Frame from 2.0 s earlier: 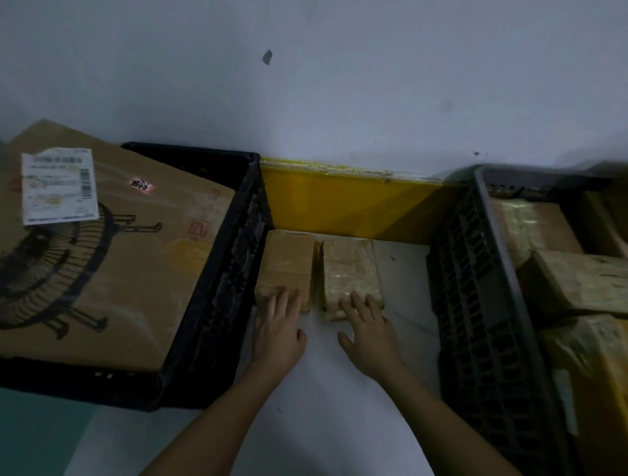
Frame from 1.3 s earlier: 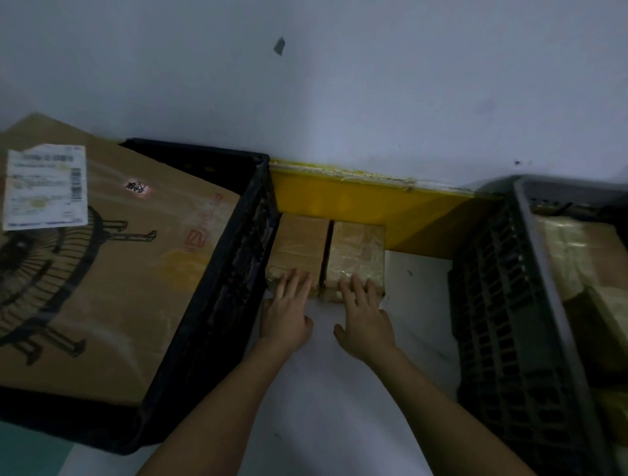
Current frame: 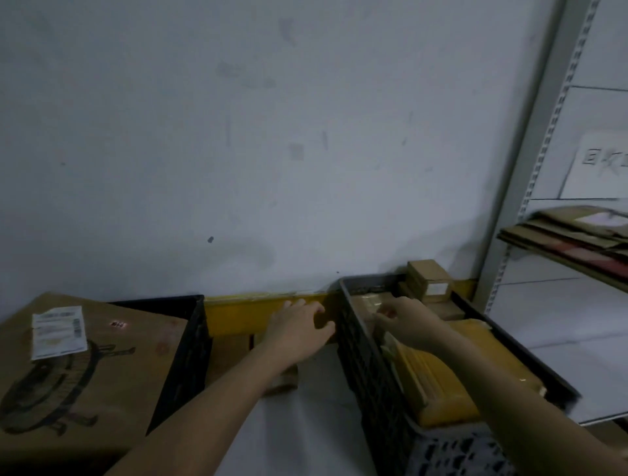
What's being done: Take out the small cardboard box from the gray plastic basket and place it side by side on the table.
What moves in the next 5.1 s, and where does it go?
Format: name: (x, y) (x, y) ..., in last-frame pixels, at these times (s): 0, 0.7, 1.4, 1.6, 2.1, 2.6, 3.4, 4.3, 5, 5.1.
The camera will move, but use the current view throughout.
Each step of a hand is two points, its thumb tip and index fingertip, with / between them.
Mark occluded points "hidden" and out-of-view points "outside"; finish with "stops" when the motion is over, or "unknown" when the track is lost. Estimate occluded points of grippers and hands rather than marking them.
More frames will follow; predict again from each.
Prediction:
small taped box with handwriting: (419, 326) (419, 326) (422, 311) (417, 297) (419, 280) (403, 268) (368, 268) (267, 339) (329, 326) (330, 331)
small plain box with white label: (429, 281) (429, 281) (429, 281) (429, 281) (429, 281) (444, 277) (414, 260) (328, 343) (342, 402) (345, 403)
left hand: (335, 320)/(324, 309) (431, 316)/(429, 299) (447, 313)/(410, 293) (451, 316)/(399, 286) (447, 302)/(405, 276) (423, 281)/(385, 253) (397, 270)/(347, 265) (289, 335)/(240, 343) (351, 322)/(316, 317) (353, 330)/(324, 323)
right hand: (371, 310)/(376, 321) (486, 321)/(479, 319) (449, 295)/(444, 279) (443, 278)/(440, 268) (447, 267)/(442, 257) (441, 281)/(458, 270) (425, 268)/(435, 249) (319, 356)/(338, 332) (329, 418)/(345, 391) (331, 419)/(348, 390)

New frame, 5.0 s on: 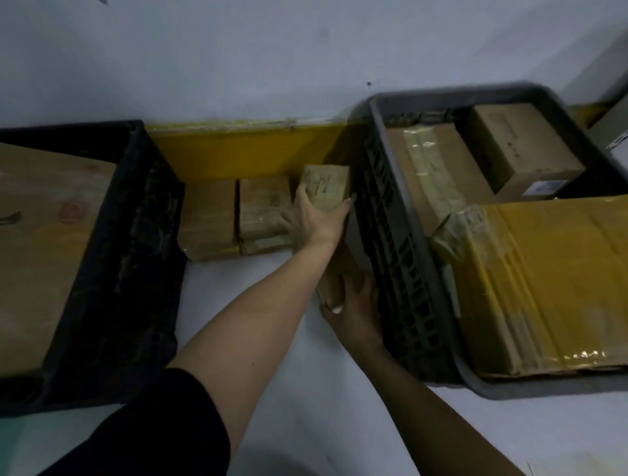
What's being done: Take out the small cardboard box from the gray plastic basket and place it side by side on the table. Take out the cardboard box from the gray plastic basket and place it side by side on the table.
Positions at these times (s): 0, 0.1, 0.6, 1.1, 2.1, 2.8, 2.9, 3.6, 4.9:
small taped box with handwriting: (325, 193) (326, 198) (338, 217) (337, 217) (326, 223) stops
small plain box with white label: (339, 280) (345, 279) (345, 280) (356, 260) (203, 209) (204, 203) stops
yellow tape-wrapped box: (549, 285) (549, 285) (549, 285) (549, 285) (549, 285) (549, 285) (549, 285) (549, 285) outside
left hand: (358, 190)/(307, 180) (360, 199)/(320, 187) (345, 232)/(354, 213) (327, 212)/(321, 189) (162, 222)/(155, 194) (176, 200)/(164, 171) (209, 192)/(198, 162) (486, 204)/(457, 159) outside
right hand: (321, 304)/(344, 273) (325, 303)/(348, 270) (323, 305)/(346, 275) (334, 288)/(361, 261) (200, 237)/(210, 196) (237, 194)/(248, 179) (259, 190)/(270, 173) (598, 176)/(598, 160) outside

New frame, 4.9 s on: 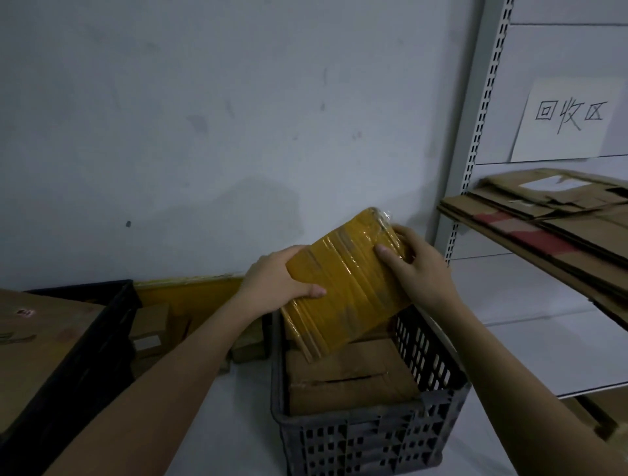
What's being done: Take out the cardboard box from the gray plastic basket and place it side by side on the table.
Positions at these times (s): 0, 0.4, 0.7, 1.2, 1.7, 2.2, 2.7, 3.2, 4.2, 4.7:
yellow tape-wrapped box: (345, 283) (298, 257) (290, 245) (300, 241) (281, 246) (221, 260) (135, 359) (132, 446) (122, 418) (132, 408)
oblong brown box with black print and barcode: (363, 279) (363, 279) (363, 279) (368, 278) (359, 267) (313, 244) (224, 290) (223, 405) (212, 395) (211, 404)
left hand: (330, 287)/(317, 246) (293, 267)/(273, 258) (286, 259)/(265, 252) (289, 253)/(276, 247) (272, 258)/(258, 254) (211, 274)/(194, 271) (115, 365)/(99, 369) (86, 466)/(71, 454) outside/(120, 421) (137, 462)/(142, 408)
right hand: (378, 244)/(389, 225) (382, 231)/(387, 225) (363, 277)/(386, 268) (344, 286)/(374, 270) (341, 279)/(370, 265) (296, 274)/(324, 252) (192, 328)/(230, 299) (172, 445)/(223, 415) (166, 435)/(209, 408) (179, 449)/(194, 421)

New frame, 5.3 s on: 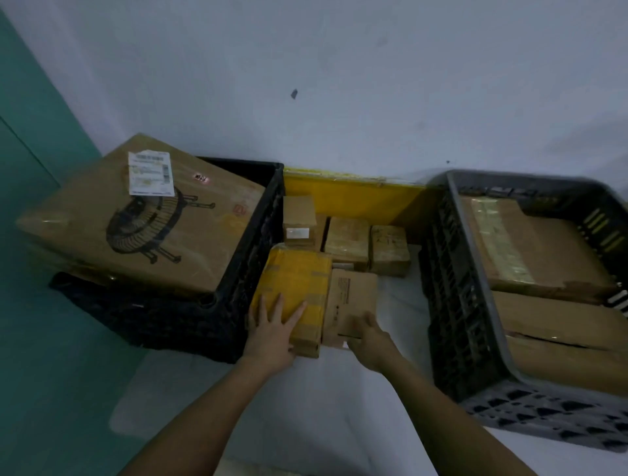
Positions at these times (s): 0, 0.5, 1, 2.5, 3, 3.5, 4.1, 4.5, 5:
large cardboard box with split top seam: (564, 339) (564, 339) (564, 339) (590, 342) outside outside (423, 150) (386, 202) (394, 221)
left hand: (296, 343)/(303, 298) (328, 299)/(319, 265) (427, 298)/(426, 265) (577, 341)/(531, 287) outside outside/(588, 72) (411, 174)/(351, 149) (387, 214)/(333, 199) (395, 228)/(346, 214)
right hand: (349, 340)/(350, 323) (358, 300)/(359, 297) (477, 287)/(474, 272) outside outside outside (574, 176)/(581, 149) (536, 242)/(571, 249) (521, 262)/(536, 281)

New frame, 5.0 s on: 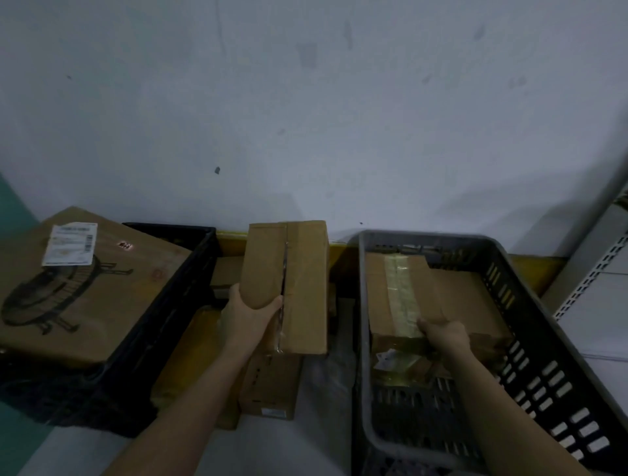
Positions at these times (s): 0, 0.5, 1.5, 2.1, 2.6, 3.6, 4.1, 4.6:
large cardboard box with split top seam: (285, 288) (267, 265) (271, 301) (266, 273) (173, 345) (108, 447) outside outside
large cardboard box with shiny tape strip: (402, 309) (402, 311) (412, 314) (480, 232) (353, 336) outside outside outside
left hand: (282, 295)/(244, 283) (263, 276)/(226, 261) (263, 314)/(225, 292) (262, 294)/(207, 280) (153, 401)/(56, 396) unknown
right hand: (412, 320)/(428, 337) (435, 312)/(449, 330) (468, 323)/(477, 333) (561, 262)/(567, 273) (440, 347)/(451, 356) outside (267, 461)/(270, 419) outside/(211, 446)

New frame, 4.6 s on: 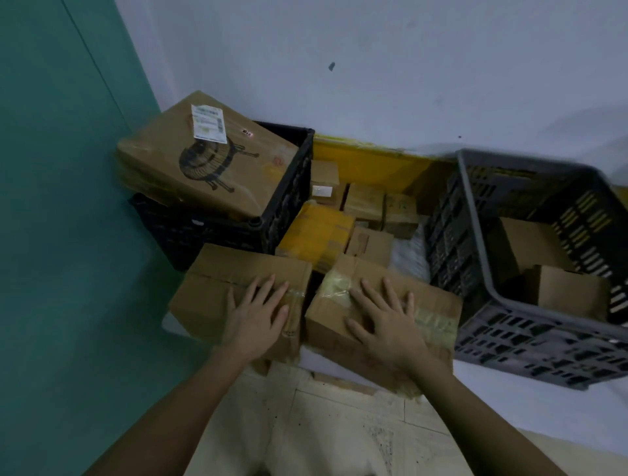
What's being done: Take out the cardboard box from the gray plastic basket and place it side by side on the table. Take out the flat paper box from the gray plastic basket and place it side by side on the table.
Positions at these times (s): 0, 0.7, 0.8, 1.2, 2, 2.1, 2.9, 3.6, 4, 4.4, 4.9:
oblong brown box with black print and barcode: (370, 246) (370, 246) (370, 246) (377, 257) (363, 252) stops
large cardboard box with split top seam: (241, 299) (235, 301) (235, 301) (235, 301) (235, 301) (244, 293) (229, 301) (211, 279) hidden hidden hidden
large cardboard box with shiny tape strip: (383, 319) (378, 336) (378, 336) (378, 336) (378, 336) (388, 321) (370, 326) (353, 291) stops
flat plain brown paper box: (571, 292) (571, 292) (571, 292) (571, 292) (571, 292) (571, 292) (571, 292) (571, 292) (571, 292) (572, 309) (573, 305)
left hand: (284, 302)/(285, 278) (296, 286)/(309, 267) (298, 268)/(315, 252) (324, 260)/(330, 241) (309, 264)/(308, 251) (304, 274)/(302, 254) (296, 292)/(296, 273) (454, 229)/(448, 207) (561, 269)/(548, 247) (560, 286)/(559, 280) (569, 260)/(571, 253)
right hand: (349, 317)/(352, 284) (350, 281)/(351, 276) (358, 266)/(360, 260) (388, 260)/(392, 262) (346, 264)/(363, 257) (342, 280)/(359, 266) (320, 303)/(333, 279) (509, 238)/(505, 238) (623, 282)/(615, 278) outside/(626, 284) outside

